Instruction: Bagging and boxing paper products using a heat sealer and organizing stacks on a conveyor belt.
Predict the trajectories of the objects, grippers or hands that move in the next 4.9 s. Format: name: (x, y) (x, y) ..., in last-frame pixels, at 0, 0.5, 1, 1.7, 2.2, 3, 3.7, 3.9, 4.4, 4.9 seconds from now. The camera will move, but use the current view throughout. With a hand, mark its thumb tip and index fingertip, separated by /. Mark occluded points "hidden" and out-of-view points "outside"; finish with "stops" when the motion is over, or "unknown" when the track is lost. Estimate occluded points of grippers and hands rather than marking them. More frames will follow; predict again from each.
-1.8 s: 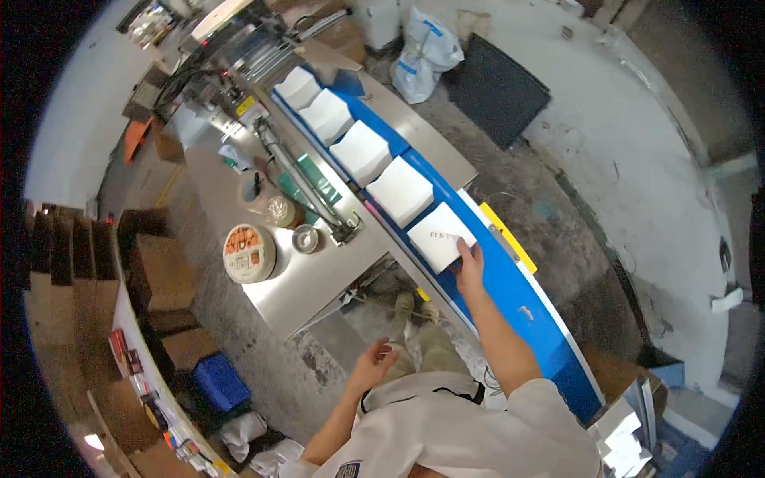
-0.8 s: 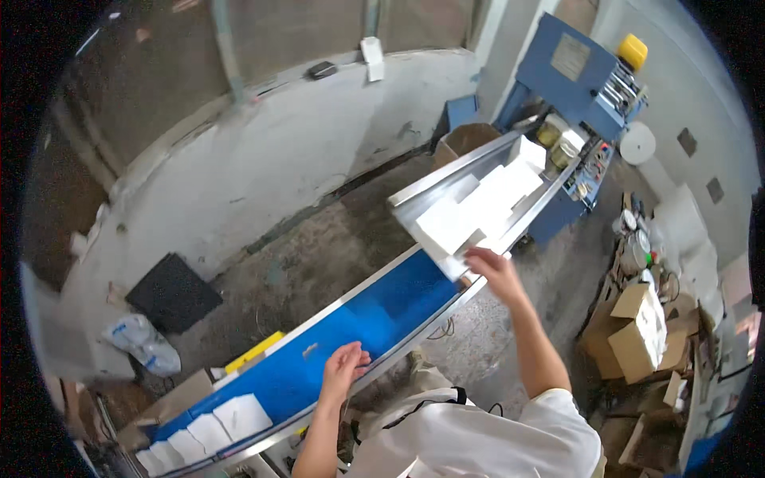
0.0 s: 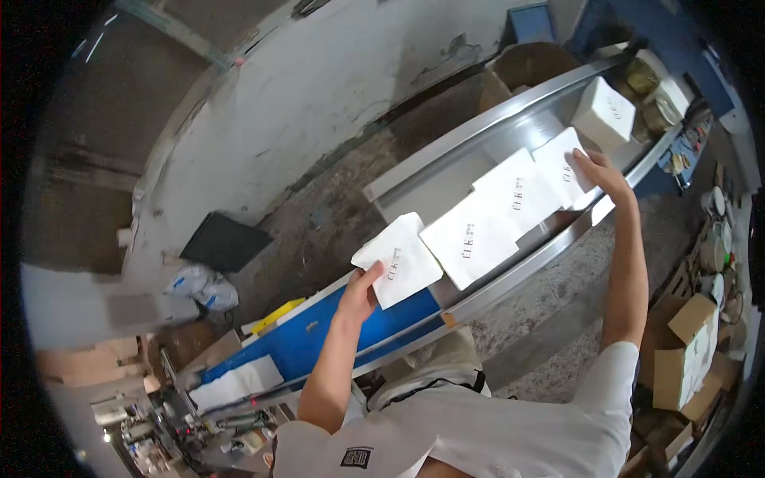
white printed napkin stack: (398, 259) (311, 349) (285, 371) stops
white printed napkin stack: (469, 240) (469, 240) (469, 240) (469, 240) (469, 240) (327, 341) (312, 355) stops
white printed napkin stack: (516, 194) (516, 194) (516, 194) (516, 194) (516, 194) (516, 194) (516, 194) (516, 194) (516, 194) (414, 272)
white printed napkin stack: (565, 167) (560, 167) (560, 167) (560, 167) (560, 167) (560, 167) (560, 167) (560, 167) (560, 167) (477, 238)
left hand: (383, 263)/(390, 254) (303, 352)/(315, 333) (282, 364)/(291, 357) (259, 343)/(256, 335) (407, 270)/(420, 263) (321, 329)/(341, 314) (307, 335)/(317, 332) (299, 333)/(305, 331) (362, 288)/(369, 276) (389, 263)/(404, 257)
right hand: (577, 149)/(579, 156) (343, 304)/(346, 304) (290, 362)/(302, 345) (315, 349)/(315, 327) (587, 140)/(591, 132) (378, 282)/(383, 269) (322, 345)/(332, 336) (314, 345)/(330, 329) (543, 176)/(552, 162) (494, 211)/(501, 197)

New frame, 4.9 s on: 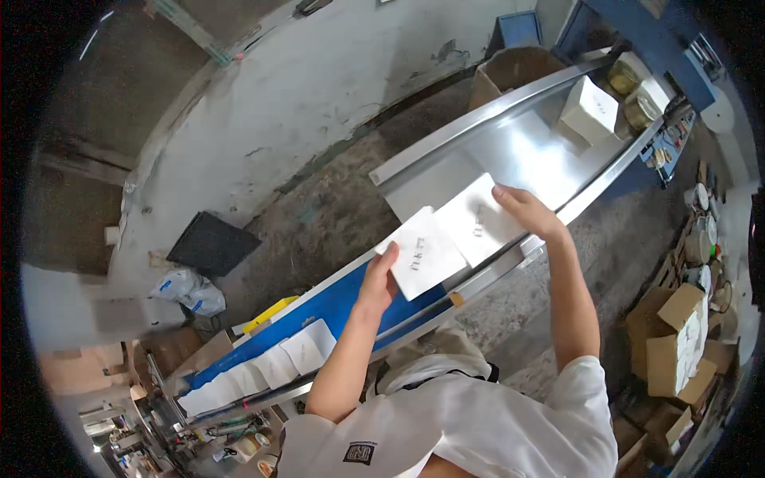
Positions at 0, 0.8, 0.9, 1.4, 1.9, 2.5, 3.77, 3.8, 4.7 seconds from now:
white printed napkin stack: (421, 252) (357, 327) (360, 327) (356, 326) (336, 332) stops
white printed napkin stack: (479, 220) (466, 228) (466, 228) (466, 228) (472, 226) (354, 294) (396, 299) (393, 298) (386, 301)
left hand: (395, 246)/(408, 242) (346, 312)/(353, 310) (349, 313)/(355, 311) (327, 308)/(325, 309) (406, 260)/(409, 251) (332, 294)/(343, 287) (385, 286)/(381, 286) (380, 284)/(376, 287) (358, 289)/(349, 283)
right hand: (497, 191)/(501, 183) (355, 317)/(360, 312) (356, 319)/(361, 313) (357, 308)/(361, 293) (482, 203)/(488, 190) (377, 262)/(381, 265) (399, 287)/(412, 276) (398, 286)/(415, 274) (614, 104)/(619, 104)

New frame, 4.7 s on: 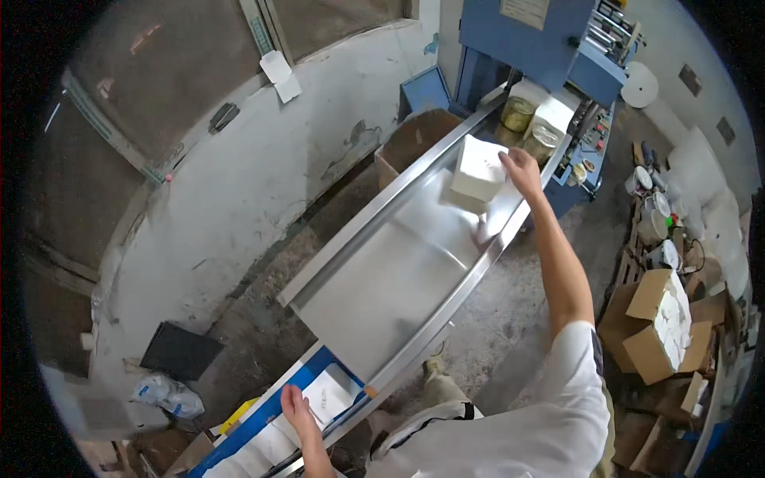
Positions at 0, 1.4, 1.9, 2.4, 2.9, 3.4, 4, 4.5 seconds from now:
white printed napkin stack: (480, 168) (302, 324) (373, 344) (374, 358) (367, 368) (354, 378) hidden hidden
left hand: (297, 391)/(291, 386) (289, 344)/(291, 342) (363, 341)/(365, 337) (366, 357)/(362, 352) (353, 361)/(358, 351) (339, 368)/(350, 367) (341, 362)/(349, 361) (337, 365)/(344, 365)
right hand: (502, 156)/(512, 151) (319, 358)/(318, 334) (466, 373)/(450, 364) (470, 336)/(465, 334) (473, 303)/(469, 305) (456, 286)/(452, 282) (426, 281)/(424, 284) (409, 285)/(405, 290)

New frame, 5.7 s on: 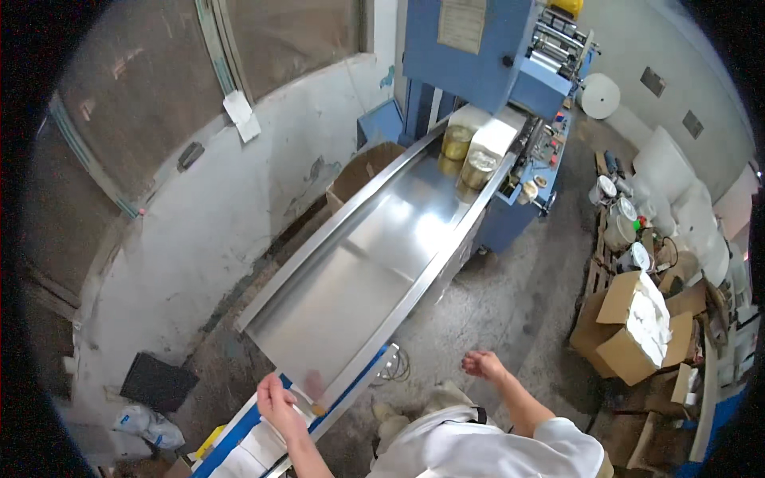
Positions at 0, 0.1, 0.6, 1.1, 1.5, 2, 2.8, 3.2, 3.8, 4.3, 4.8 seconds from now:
tape-wrapped cylindrical weight: (478, 168) (478, 168) (478, 168) (478, 168) (478, 168) (475, 166) (547, 170) (530, 171) (481, 160) stops
plain white napkin stack: (490, 143) (490, 143) (490, 143) (490, 143) (490, 143) (490, 143) (489, 139) (474, 159) (423, 210) (478, 206) (519, 291)
left hand: (278, 380)/(280, 378) (308, 372)/(312, 372) (478, 238)/(475, 240) (433, 155)/(426, 167) (433, 136)/(427, 154) (431, 188)/(427, 197) (487, 147)/(462, 149) (463, 170)/(445, 170) (417, 222)/(398, 227) (471, 225)/(443, 216) (518, 299)/(493, 302)
right hand: (471, 353)/(468, 357) (467, 350)/(463, 353) (534, 317)/(529, 321) (544, 286)/(540, 290) (528, 216)/(523, 214) (485, 177)/(465, 164) (559, 167)/(538, 159) (543, 170)/(521, 157) (486, 168)/(475, 143) (495, 186)/(480, 202) (514, 276)/(495, 287)

